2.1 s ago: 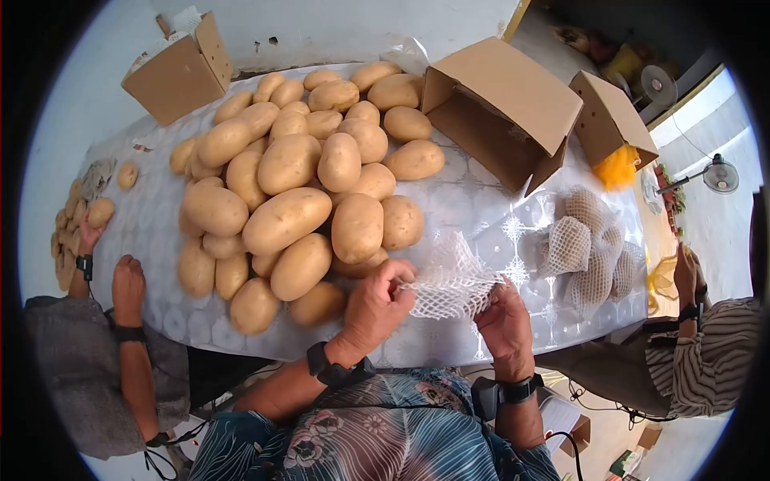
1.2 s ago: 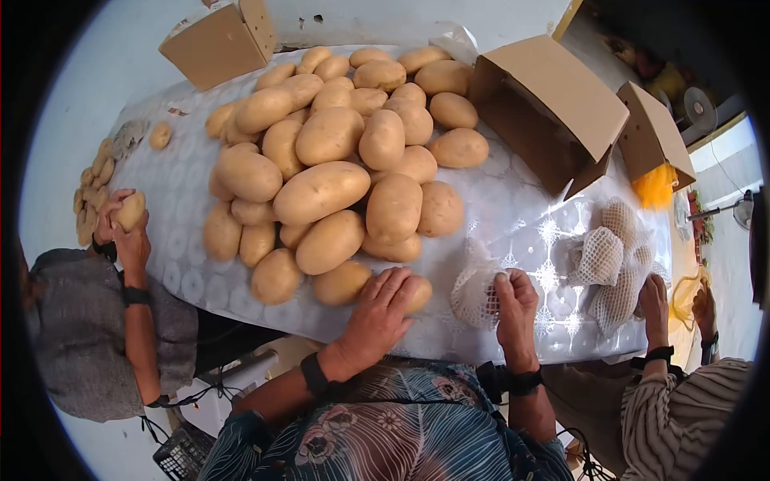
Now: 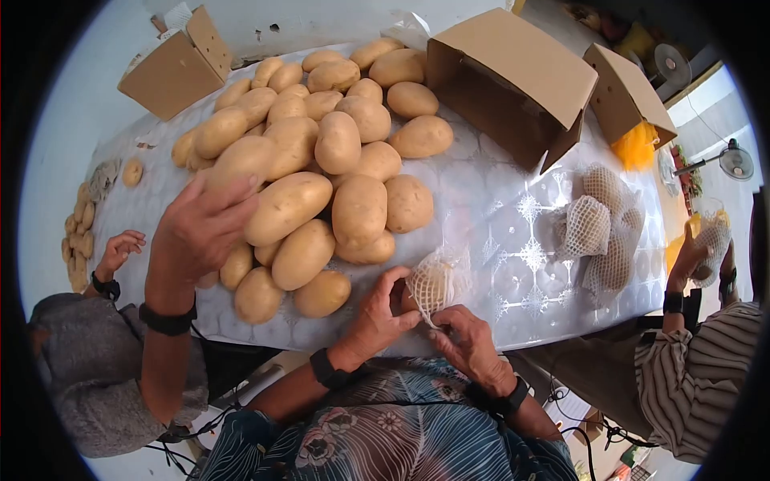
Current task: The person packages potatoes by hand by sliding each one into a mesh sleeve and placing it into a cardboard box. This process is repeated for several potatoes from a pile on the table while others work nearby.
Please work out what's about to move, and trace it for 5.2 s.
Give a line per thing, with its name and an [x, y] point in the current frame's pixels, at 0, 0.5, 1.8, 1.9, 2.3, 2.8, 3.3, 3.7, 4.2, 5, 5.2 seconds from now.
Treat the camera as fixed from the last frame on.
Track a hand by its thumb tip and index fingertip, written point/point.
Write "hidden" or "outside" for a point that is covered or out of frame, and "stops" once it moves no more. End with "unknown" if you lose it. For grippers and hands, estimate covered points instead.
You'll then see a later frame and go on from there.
white foam mesh sleeve: [438, 284] [436, 295] [430, 281] [462, 286] [471, 290] [581, 281] [571, 276] stops
small oval potato: [423, 292] [432, 289] [432, 264] [467, 277] [481, 273] [585, 268] [574, 268] stops
white foam mesh sleeve: hidden hidden hidden hidden hidden hidden hidden hidden hidden [478, 166] [448, 236]
left hand: [420, 315]/[405, 274] [403, 299]/[398, 270] [447, 312]/[429, 253] [466, 318]/[451, 247] [452, 317]/[449, 303] [456, 334]/[461, 313] [448, 325]/[454, 308] [430, 312]/[437, 298] [421, 309]/[428, 293] [422, 301]/[428, 284] [415, 285]/[420, 265]
right hand: [432, 336]/[435, 322] [468, 314]/[483, 297] [464, 316]/[473, 265] [449, 310]/[460, 264] [481, 296]/[477, 266] [587, 278]/[584, 261] [584, 282]/[605, 268] [524, 227]/[530, 202] [512, 100]/[521, 86] [470, 210]/[469, 199] [448, 275]/[451, 274]

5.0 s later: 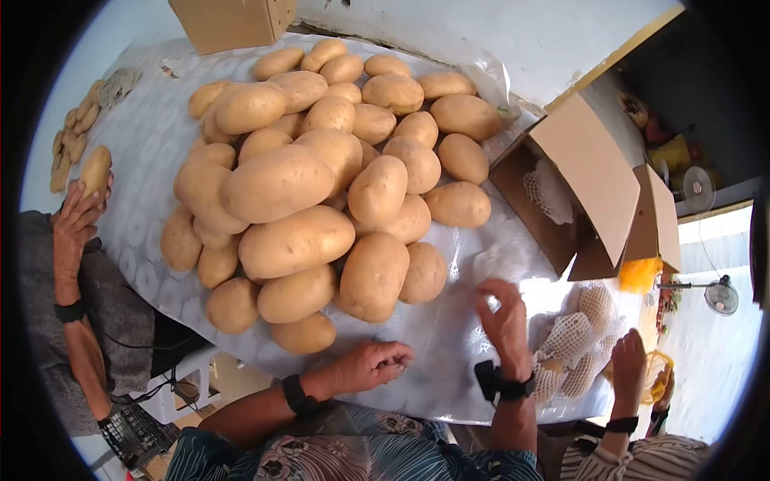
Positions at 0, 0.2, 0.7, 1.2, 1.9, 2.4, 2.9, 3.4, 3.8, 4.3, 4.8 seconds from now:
white foam mesh sleeve: [503, 261] [450, 324] [422, 376] [441, 390] [382, 387] [372, 371] [389, 370] [456, 360] [466, 364] [458, 372] [453, 375]
oblong potato: [374, 275] [374, 275] [374, 275] [374, 275] [370, 275] [355, 279] [442, 380] [440, 377] [439, 388] [449, 370] [447, 371]
left hand: [400, 371]/[411, 356] [401, 357]/[410, 335] [402, 374]/[405, 356] [394, 365]/[394, 354] [367, 380]/[361, 373] [356, 370]/[352, 362] [388, 367]/[389, 354] [435, 406]/[455, 369] [432, 395]/[455, 388] [416, 402]/[421, 398] [440, 382]/[441, 342]
right hand: [478, 300]/[481, 289] [438, 362]/[438, 359] [454, 404]/[452, 390] [489, 394]/[484, 377] [380, 320]/[364, 281] [362, 310]/[350, 262] [443, 420]/[455, 339] [429, 404]/[491, 350] [480, 382]/[501, 355] [467, 407]/[485, 379] [446, 412]/[489, 378]

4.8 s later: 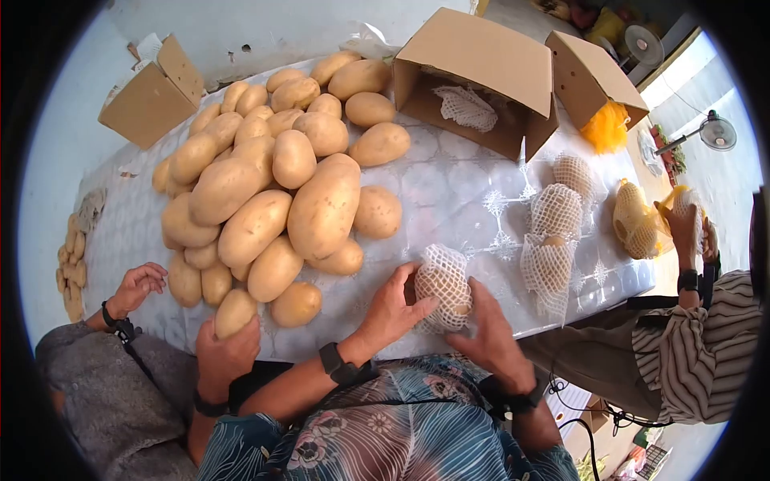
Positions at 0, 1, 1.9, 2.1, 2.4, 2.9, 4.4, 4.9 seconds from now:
white foam mesh sleeve: [443, 289] [604, 255] hidden hidden hidden hidden hidden hidden
oblong potato: [442, 291] [604, 259] hidden hidden hidden hidden hidden hidden
white foam mesh sleeve: [466, 108] [466, 108] [466, 108] [466, 108] [458, 116] [423, 222] [369, 333] [376, 323]
large oval potato: [325, 207] [325, 207] [325, 207] [325, 207] [325, 207] [325, 207] [313, 230] [313, 233]
left hand: [433, 300]/[417, 263] [465, 320]/[471, 304] [443, 321]/[448, 305] [428, 320]/[434, 303] [402, 327]/[404, 307] [379, 270]/[341, 221] [356, 325]/[348, 314] [355, 312]/[345, 303]
right hand: [456, 330]/[481, 278] [590, 276]/[615, 245] [555, 286]/[560, 278] [495, 196]/[499, 181] [477, 105]/[490, 86] [449, 235]/[462, 224] [323, 221]/[286, 210] [341, 241]/[297, 201]

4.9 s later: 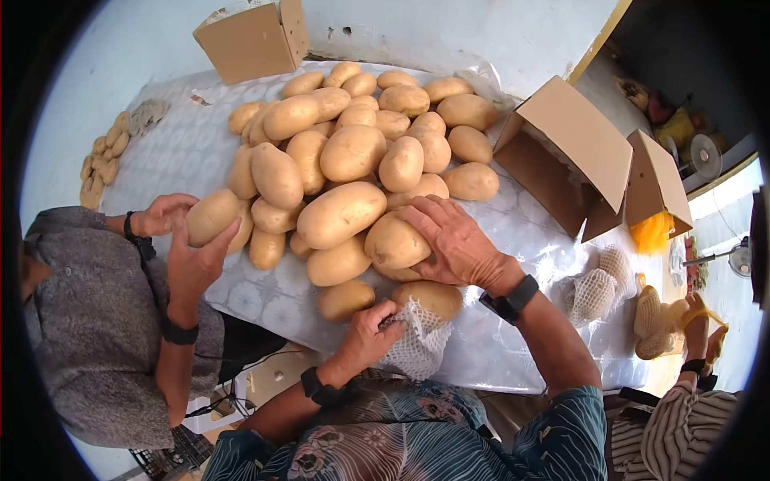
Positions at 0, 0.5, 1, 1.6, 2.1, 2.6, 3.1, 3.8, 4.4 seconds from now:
white foam mesh sleeve: [416, 340] [441, 313] [457, 341] [454, 319] [461, 328] [457, 351] [442, 338] [452, 338] [466, 317]
large oval potato: [398, 240] [512, 198] [519, 325] [505, 316] [522, 310] [523, 315] [523, 315] [514, 306] [473, 389]
left hand: [406, 325]/[399, 314] [419, 299]/[417, 288] [442, 331]/[442, 325] [446, 303]/[446, 296] [454, 316]/[453, 307] [463, 329]/[464, 315] [468, 354]/[455, 338] [454, 329]/[451, 322] [471, 346]/[472, 333]
right hand: [424, 259]/[404, 208] [509, 212]/[521, 187] [536, 335]/[520, 306] [513, 319]/[518, 305] [516, 330]/[548, 304] [466, 359]/[480, 330] [448, 378]/[459, 351] [504, 326]/[531, 296] [485, 415]/[483, 336]

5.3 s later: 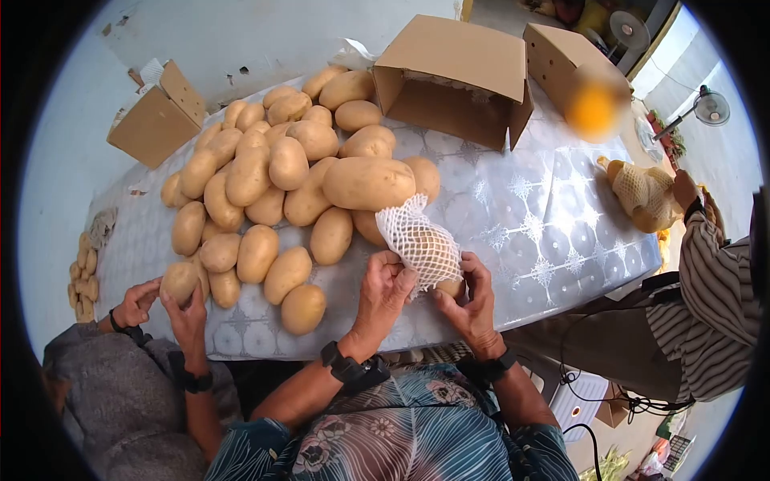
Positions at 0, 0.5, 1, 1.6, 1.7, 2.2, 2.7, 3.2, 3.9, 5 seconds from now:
white foam mesh sleeve: [420, 244] [444, 252] [462, 251] [539, 205] [567, 184] [567, 170] stops
large oval potato: [433, 257] [445, 257] [463, 247] [539, 205] [567, 184] [567, 168] stops
large long potato: [368, 183] [368, 183] [368, 183] [368, 183] [368, 183] [368, 183] [368, 183] [374, 166] [469, 185] [453, 146]
small oval potato: [303, 309] [303, 309] [303, 309] [303, 309] [303, 309] [303, 309] [303, 309] [308, 303] [347, 281] [346, 283]
left hand: [417, 271]/[403, 262] [445, 288]/[414, 243] [465, 298]/[437, 250] [437, 293]/[439, 280] [428, 291]/[431, 279] [420, 286]/[427, 277] [393, 324]/[394, 296] [314, 328]/[301, 298] [347, 313]/[330, 276] [339, 295]/[334, 256]
right hand: [433, 297]/[463, 260] [459, 310]/[471, 278] [461, 270]/[482, 247] [554, 217]/[547, 202] [583, 192]/[573, 182] [590, 197]/[596, 194] [388, 192]/[395, 148] [367, 192]/[382, 140] [448, 189]/[477, 160] [445, 114]/[444, 117]

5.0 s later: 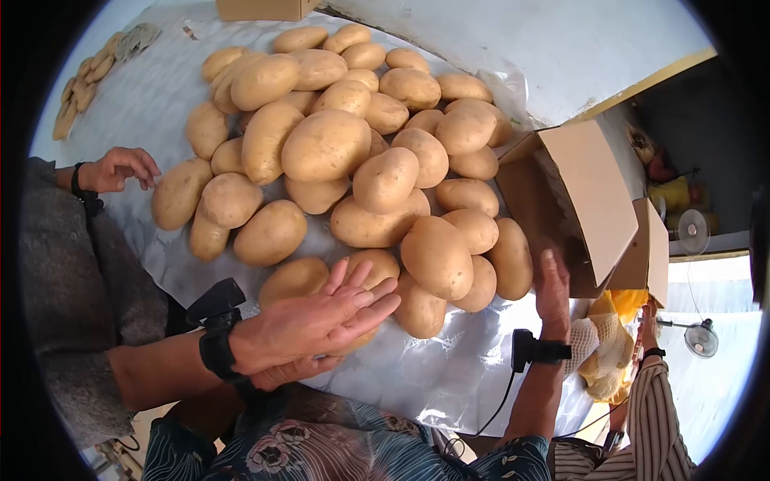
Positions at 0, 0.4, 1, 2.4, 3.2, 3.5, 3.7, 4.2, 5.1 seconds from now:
white foam mesh sleeve: hidden hidden [546, 203] [483, 331] [455, 372] [451, 372] [444, 355] [456, 386] [461, 379]
crumpled white foam mesh sleeve: hidden hidden [534, 196] [456, 322] [426, 372] [410, 372] [410, 381] [366, 431] [409, 441]
left hand: [342, 352]/[361, 312] [342, 359]/[341, 319] [339, 360]/[339, 319] [344, 376]/[359, 366] [399, 378]/[418, 370] [384, 381]/[410, 362] [395, 375]/[420, 360] [363, 441]/[385, 427] [427, 428]/[423, 419]
right hand: [550, 250]/[540, 238] [570, 195]/[556, 186] [566, 226]/[559, 225] [485, 351]/[496, 343] [457, 381]/[479, 366] [458, 377]/[474, 368] [445, 374]/[454, 363] [471, 386]/[476, 378] [482, 374]/[479, 363]

